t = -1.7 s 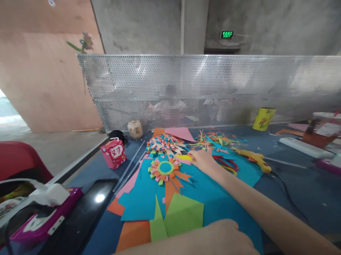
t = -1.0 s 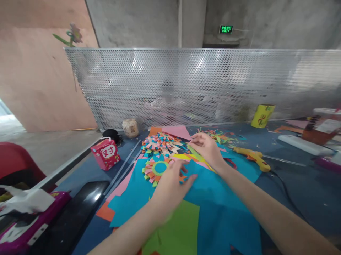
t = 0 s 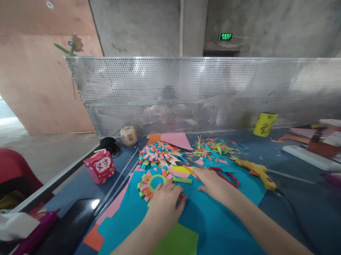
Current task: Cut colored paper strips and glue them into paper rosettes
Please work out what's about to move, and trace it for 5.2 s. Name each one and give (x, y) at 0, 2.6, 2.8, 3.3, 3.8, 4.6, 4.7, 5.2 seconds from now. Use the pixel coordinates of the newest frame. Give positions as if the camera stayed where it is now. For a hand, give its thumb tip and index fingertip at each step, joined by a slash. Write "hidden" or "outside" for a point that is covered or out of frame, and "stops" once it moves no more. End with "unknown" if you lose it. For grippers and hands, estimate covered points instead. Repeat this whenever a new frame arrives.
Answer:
yellow hot glue gun: (258, 171) (240, 144) (206, 155) (197, 168) (195, 171) stops
blue paper strip: hidden (174, 172) (166, 169) (165, 172) stops
left hand: (183, 195)/(184, 198) (178, 178)/(176, 183) (170, 172)/(168, 176) (165, 171)/(165, 177) stops
right hand: (201, 192)/(190, 173) (230, 153)/(240, 153) (207, 166)/(216, 159) (203, 177)/(205, 173) (202, 179)/(203, 177) stops

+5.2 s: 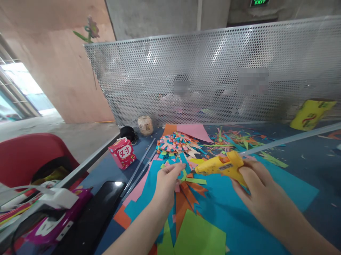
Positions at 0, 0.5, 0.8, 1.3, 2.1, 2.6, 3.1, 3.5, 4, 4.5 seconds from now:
multicolored paper rosette: (180, 183) (180, 183) (180, 183) (180, 183) (180, 183) (176, 175) (180, 175) (183, 175) (187, 165) (184, 161)
yellow hot glue gun: (223, 165) (223, 166) (223, 165) (222, 161) (334, 188) stops
blue paper strip: (186, 164) (186, 164) (186, 164) (185, 162) (203, 170) (209, 161) (211, 164) (212, 162) (219, 162) (224, 161)
left hand: (187, 163)/(184, 168) (187, 163)/(184, 168) (186, 163)/(184, 168) (186, 163)/(184, 168) (204, 175)/(204, 177) (174, 164)/(171, 159) unknown
right hand: (235, 176)/(235, 175) (235, 176)/(233, 175) (236, 175)/(234, 174) (235, 172)/(234, 172) (228, 159)/(227, 156) (211, 157)/(215, 159) (213, 159)/(218, 157) (215, 157)/(218, 154) (223, 155)/(220, 153) (226, 152)/(226, 150)

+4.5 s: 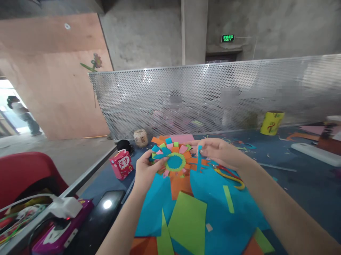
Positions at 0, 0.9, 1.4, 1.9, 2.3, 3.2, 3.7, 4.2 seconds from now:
multicolored paper rosette: (175, 162) (181, 179) (175, 180) (180, 180) (182, 185) (185, 190) (185, 186) (184, 185)
blue paper strip: (200, 157) (215, 140) (212, 163) (201, 160) (194, 160) (195, 162) (193, 153) (186, 155)
left hand: (168, 157)/(163, 154) (175, 173)/(170, 158) (168, 170)/(165, 159) (174, 171)/(170, 165) (179, 176)/(177, 168) (183, 181)/(178, 171) (183, 179)/(179, 171) (182, 177)/(177, 170)
right hand: (200, 151)/(201, 150) (208, 135)/(211, 140) (210, 161)/(210, 161) (200, 155)/(200, 152) (194, 158)/(191, 158) (194, 158)/(192, 158) (190, 149)/(190, 152) (187, 150)/(189, 152)

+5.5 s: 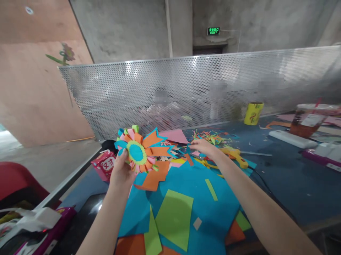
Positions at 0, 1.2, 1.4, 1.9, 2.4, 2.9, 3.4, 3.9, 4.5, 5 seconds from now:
multicolored paper rosette: (136, 152) (181, 179) (182, 178) (183, 176) (179, 177) (155, 146) (145, 137) (95, 121) (155, 173) (165, 156)
blue paper strip: (189, 149) (175, 145) (176, 144) (175, 144) (193, 135) (195, 137) (178, 160) (178, 163) (184, 146) (190, 143)
orange paper offcut: (153, 177) (161, 190) (161, 190) (161, 190) (161, 190) (159, 176) (158, 173) (154, 196) stops
left hand: (127, 147)/(129, 147) (175, 176)/(169, 169) (175, 176)/(169, 169) (178, 176)/(172, 170) (175, 172)/(170, 166) (147, 145)/(142, 144) (134, 137)/(130, 139) (90, 125)/(94, 118) (150, 164)/(152, 161) (157, 169)/(162, 170)
right hand: (187, 149)/(191, 149) (176, 144)/(178, 146) (177, 143)/(179, 145) (176, 145)/(177, 146) (196, 132)/(198, 134) (196, 134)/(198, 135) (179, 162)/(180, 161) (178, 161)/(180, 160) (183, 140)/(186, 144) (206, 143)/(205, 145)

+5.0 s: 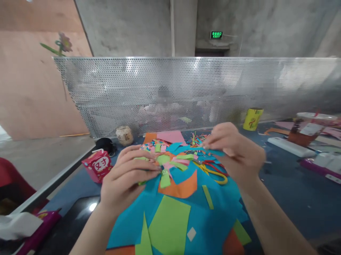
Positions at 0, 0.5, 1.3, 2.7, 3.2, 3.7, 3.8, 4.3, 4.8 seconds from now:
multicolored paper rosette: (164, 161) (161, 159) (175, 173) (176, 173) (175, 170) (178, 175) stops
blue paper strip: (193, 148) (196, 147) (200, 145) (209, 165) (204, 154) (197, 148) (196, 148) (192, 145) (192, 148)
left hand: (154, 175)/(160, 177) (155, 182)/(160, 181) (165, 172)/(158, 166) (164, 180)/(160, 177) (162, 174)/(160, 173) (166, 172)/(162, 168) (166, 171)/(163, 167) (167, 168)/(163, 163) (169, 167)/(165, 164)
right hand: (212, 150)/(211, 152) (215, 176)/(207, 180) (203, 145)/(202, 142) (211, 165)/(205, 162) (202, 157)/(203, 153) (193, 159)/(197, 152) (193, 159)/(198, 153) (190, 159)/(193, 151) (190, 159)/(195, 155)

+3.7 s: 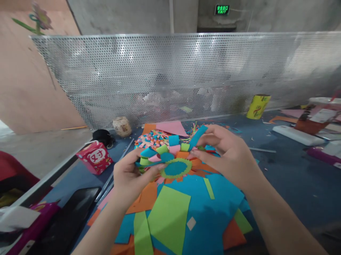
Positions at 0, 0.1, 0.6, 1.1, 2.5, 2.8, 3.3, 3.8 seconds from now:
multicolored paper rosette: (175, 168) (175, 167) (175, 165) (175, 168) (168, 152) (165, 168) (166, 165) (166, 165)
orange paper offcut: (145, 199) (145, 199) (145, 199) (145, 199) (141, 197) (142, 195) (140, 197) (140, 194)
left hand: (162, 165)/(157, 161) (163, 163)/(159, 160) (163, 160)/(159, 155) (166, 159)/(161, 155) (136, 206)/(142, 191) (133, 206)/(144, 195) (123, 208)/(144, 190) (128, 197)/(140, 180)
right hand: (192, 150)/(197, 142) (192, 150)/(198, 143) (189, 150)/(193, 141) (189, 150)/(195, 145) (179, 156)/(174, 157) (161, 189)/(158, 176) (148, 192)/(144, 191) (151, 190)/(144, 183)

